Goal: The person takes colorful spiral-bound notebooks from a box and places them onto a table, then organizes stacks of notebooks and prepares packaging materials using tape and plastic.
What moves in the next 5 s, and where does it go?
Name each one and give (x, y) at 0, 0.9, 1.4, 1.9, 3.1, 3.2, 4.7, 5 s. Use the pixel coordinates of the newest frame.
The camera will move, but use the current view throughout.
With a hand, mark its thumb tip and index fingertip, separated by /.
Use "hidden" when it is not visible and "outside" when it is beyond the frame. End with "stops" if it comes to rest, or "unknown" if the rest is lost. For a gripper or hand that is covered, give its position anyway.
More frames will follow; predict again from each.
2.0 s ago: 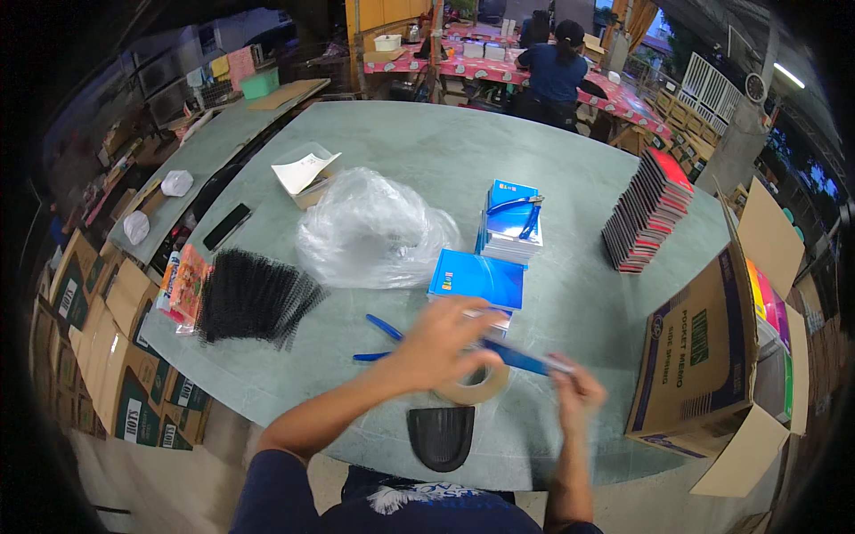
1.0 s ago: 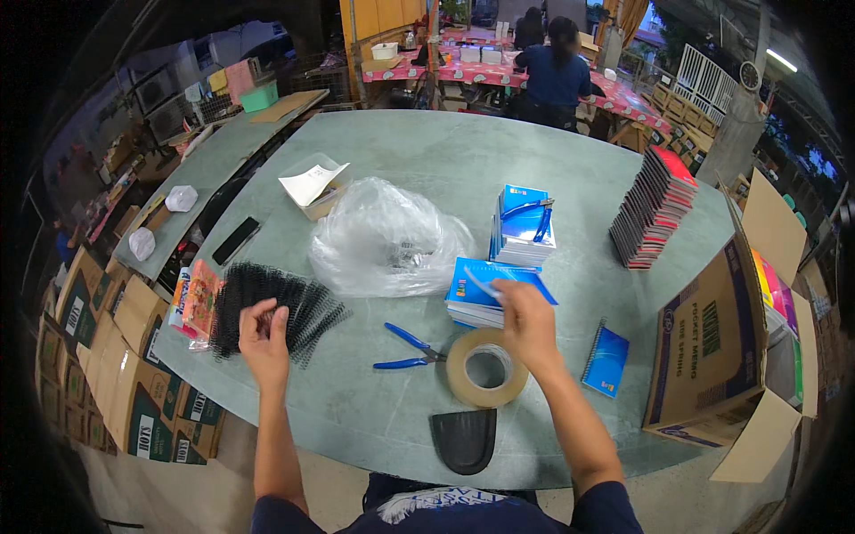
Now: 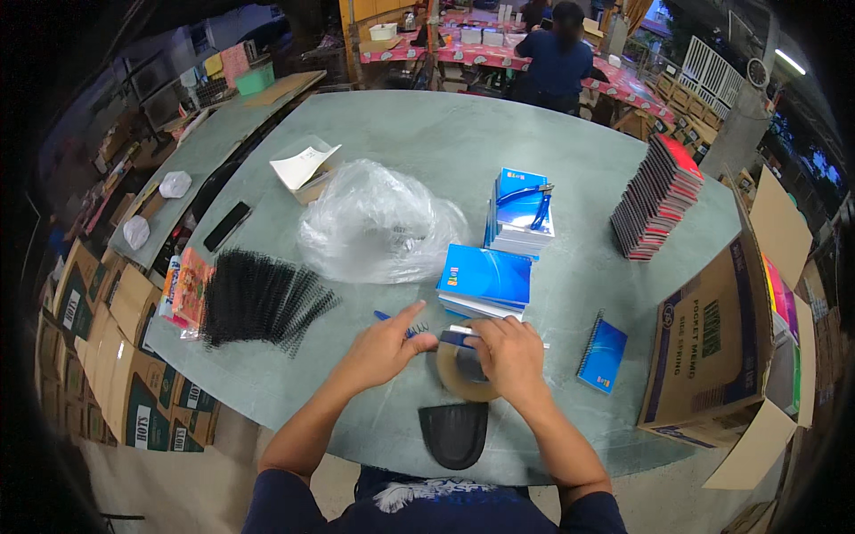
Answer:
blue pocket notebook: (484, 340) (481, 341) (483, 339) (476, 336) (483, 341) (481, 344) (475, 346) (590, 336)
black rubber pad: (454, 434) (454, 434) (454, 434) (417, 344) (478, 371) (479, 376) (468, 435) (468, 435)
black spiral coil: (407, 332) (398, 346) (394, 336) hidden (454, 332) (458, 332) (474, 342) (594, 332)
left hand: (423, 339)/(421, 318) (433, 343)/(428, 322) (439, 341)/(426, 321) (408, 348)/(399, 311) (458, 353)/(469, 325) (463, 359)/(475, 332) (499, 360)/(513, 346) (555, 357)/(558, 336)
right hand: (468, 345)/(470, 329) (457, 344)/(454, 334) (449, 339)/(452, 321) (487, 341)/(494, 331) (500, 358)/(494, 341) (500, 359)/(494, 342) (502, 358)/(501, 347) (599, 336)/(596, 326)

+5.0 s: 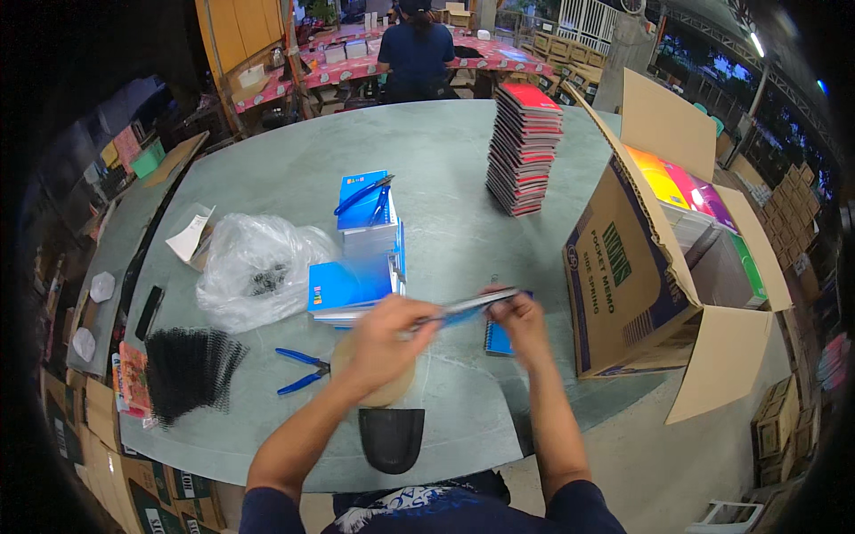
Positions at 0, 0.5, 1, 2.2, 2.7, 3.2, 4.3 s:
blue pocket notebook: (468, 308) (512, 319) stops
blue pocket notebook: (350, 283) (350, 283) (344, 285) (367, 346) (354, 340) stops
black spiral coil: (461, 304) (489, 310) hidden (487, 313) stops
black spiral coil: hidden hidden hidden hidden (246, 381) (317, 360) (314, 358)
left hand: (435, 341)/(433, 319) (489, 374)/(497, 363) (305, 330)/(311, 306) (237, 405)/(230, 406) (241, 363)/(244, 352) (325, 365)/(322, 352) (319, 363)/(315, 351)
right hand: (496, 303)/(491, 295) (527, 320)/(537, 302) (469, 296)/(471, 280) (371, 346)/(364, 335) (346, 342)/(348, 329) (342, 348)/(338, 336) (335, 352)/(333, 342)

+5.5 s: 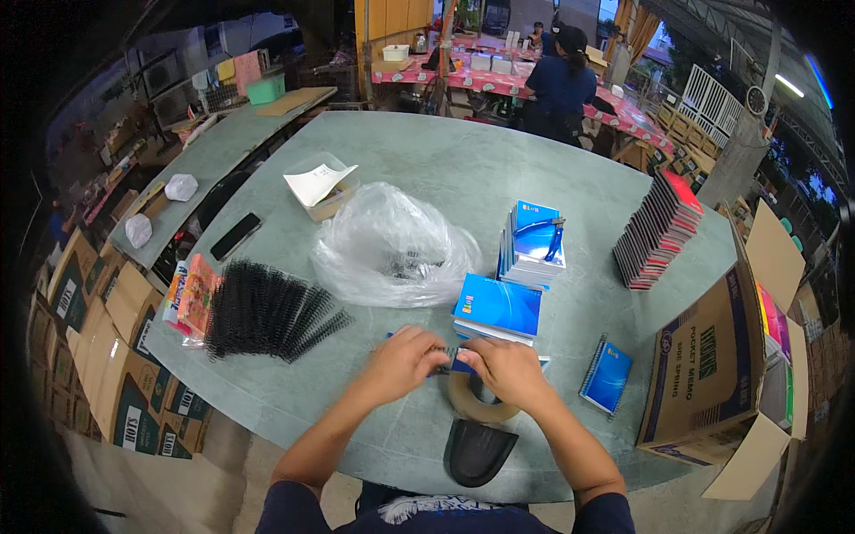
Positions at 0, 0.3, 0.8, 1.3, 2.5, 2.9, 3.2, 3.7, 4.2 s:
blue pocket notebook: (494, 360) (498, 363) (493, 362) (493, 365) (494, 373) (494, 369) (496, 370) (554, 382) (608, 373)
black rubber pad: (478, 451) (478, 451) (451, 385) (455, 395) (487, 453) stops
black spiral coil: (417, 355) (412, 338) (451, 325) (434, 356) (489, 369) (489, 365) (490, 365) (563, 365) (592, 366)
left hand: (442, 359)/(439, 347) (457, 384)/(446, 363) (426, 372)/(419, 351) (441, 384)/(460, 357) (500, 439)/(511, 416) (528, 392)/(538, 378) (526, 393)/(537, 382) (523, 373)/(524, 354) (569, 393)/(575, 375)
right hand: (458, 364)/(473, 354) (465, 359)/(472, 346) (511, 372)/(509, 355) (507, 377)/(503, 364) (505, 383)/(500, 366) (510, 388)/(502, 382) (513, 389)/(506, 380) (570, 384)/(565, 380) (585, 400)/(596, 385)

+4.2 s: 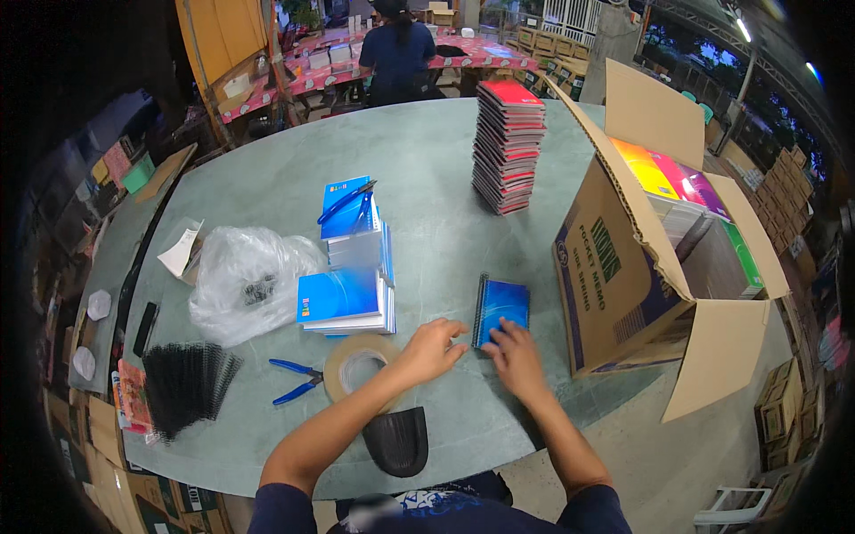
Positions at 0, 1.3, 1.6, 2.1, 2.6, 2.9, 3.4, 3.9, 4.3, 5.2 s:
blue pocket notebook: (338, 294) (347, 333) (353, 368) (360, 344) stops
black spiral coil: hidden hidden hidden hidden (250, 398) (242, 395) (304, 377) (309, 402) (308, 401) (299, 374)
left hand: (464, 348)/(464, 328) (312, 358)/(323, 346) (332, 382)/(331, 369) (232, 409)/(222, 407) (225, 407)/(220, 411) (247, 423)/(237, 422) (308, 374)/(304, 358) (296, 355)/(313, 376) (300, 352)/(315, 375) (307, 379)/(301, 364)
right hand: (494, 347)/(499, 327) (360, 349)/(359, 322) (352, 379)/(339, 352) (357, 349)/(352, 338) (337, 354)/(333, 342) (318, 363)/(328, 345) (325, 356)/(321, 345) (326, 359)/(321, 351) (326, 359)/(321, 350) (341, 364)/(328, 353)

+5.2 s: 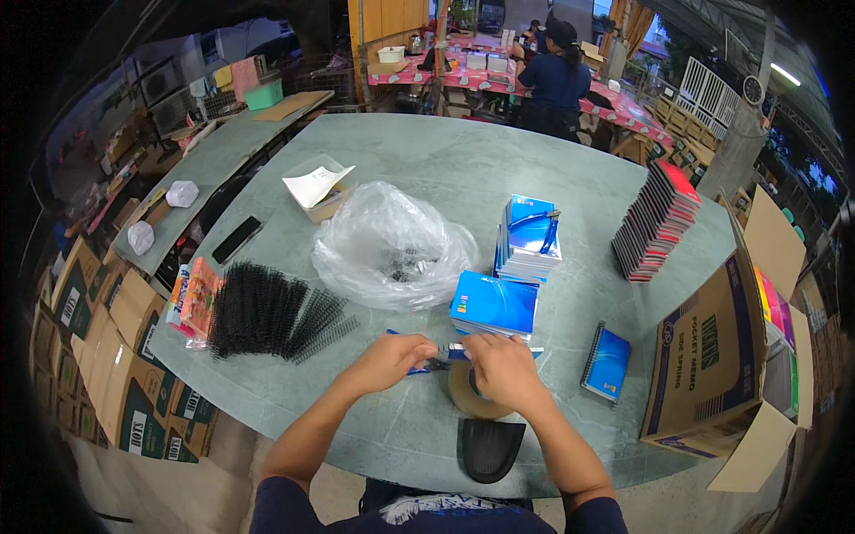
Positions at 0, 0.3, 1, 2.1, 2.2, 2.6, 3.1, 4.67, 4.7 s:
blue pocket notebook: (494, 351) (494, 351) (494, 351) (495, 364) (494, 360) (492, 366) (490, 365) (618, 357) (614, 363)
black rubber pad: (490, 449) (490, 449) (492, 451) (465, 347) (476, 384) (487, 347) (495, 438) (486, 444) (486, 444)
black spiral coil: (421, 355) (424, 354) (414, 341) (463, 347) (467, 348) (503, 365) (485, 361) (598, 352) (595, 355)
left hand: (434, 364)/(431, 348) (440, 365)/(438, 348) (493, 446)/(481, 420) (451, 353)/(464, 325) (461, 375)/(476, 351) (474, 364)/(485, 336) (490, 441)/(497, 416) (556, 417)/(573, 390) (549, 413)/(565, 386)
right hand: (473, 362)/(465, 348) (470, 360)/(464, 347) (465, 348)/(468, 332) (503, 371)/(504, 359) (501, 373)/(502, 360) (495, 382)/(492, 363) (504, 376)/(500, 358) (623, 362)/(624, 357) (620, 367)/(624, 361)

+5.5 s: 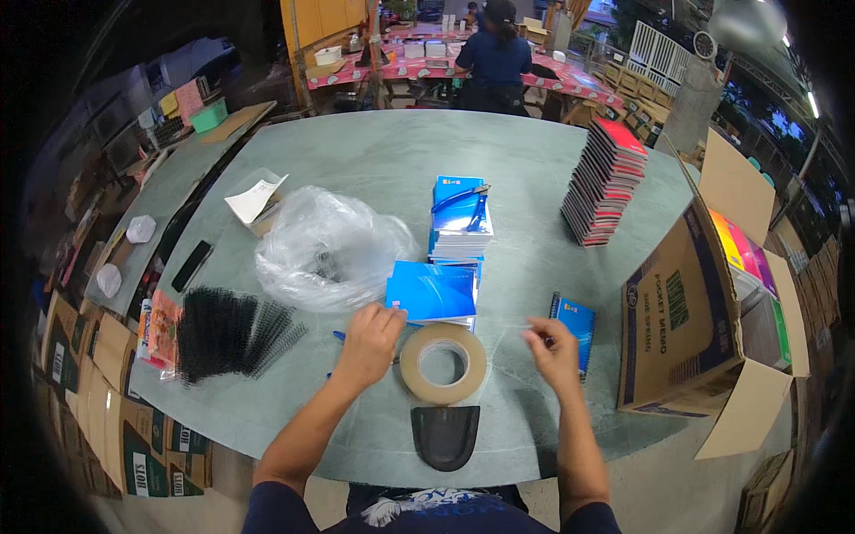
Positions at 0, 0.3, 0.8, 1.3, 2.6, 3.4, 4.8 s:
blue pocket notebook: (432, 291) (452, 337) (433, 340) (425, 344) (433, 343) (436, 342) (441, 346)
black rubber pad: (445, 435) (445, 435) (445, 435) (445, 435) (445, 435) (445, 435) (387, 356)
black spiral coil: hidden hidden hidden hidden (376, 349) (375, 343) (419, 340)
left hand: (391, 333)/(402, 316) (403, 372)/(406, 362) (268, 375)/(263, 368) (276, 371)/(268, 362) (391, 349)/(387, 342) (387, 356)/(381, 339) (387, 368)/(388, 342)
right hand: (523, 338)/(530, 321) (465, 334)/(463, 325) (432, 343)/(435, 336) (423, 345)/(417, 334) (422, 344)/(409, 333) (405, 346)/(405, 334) (441, 349)/(436, 339)

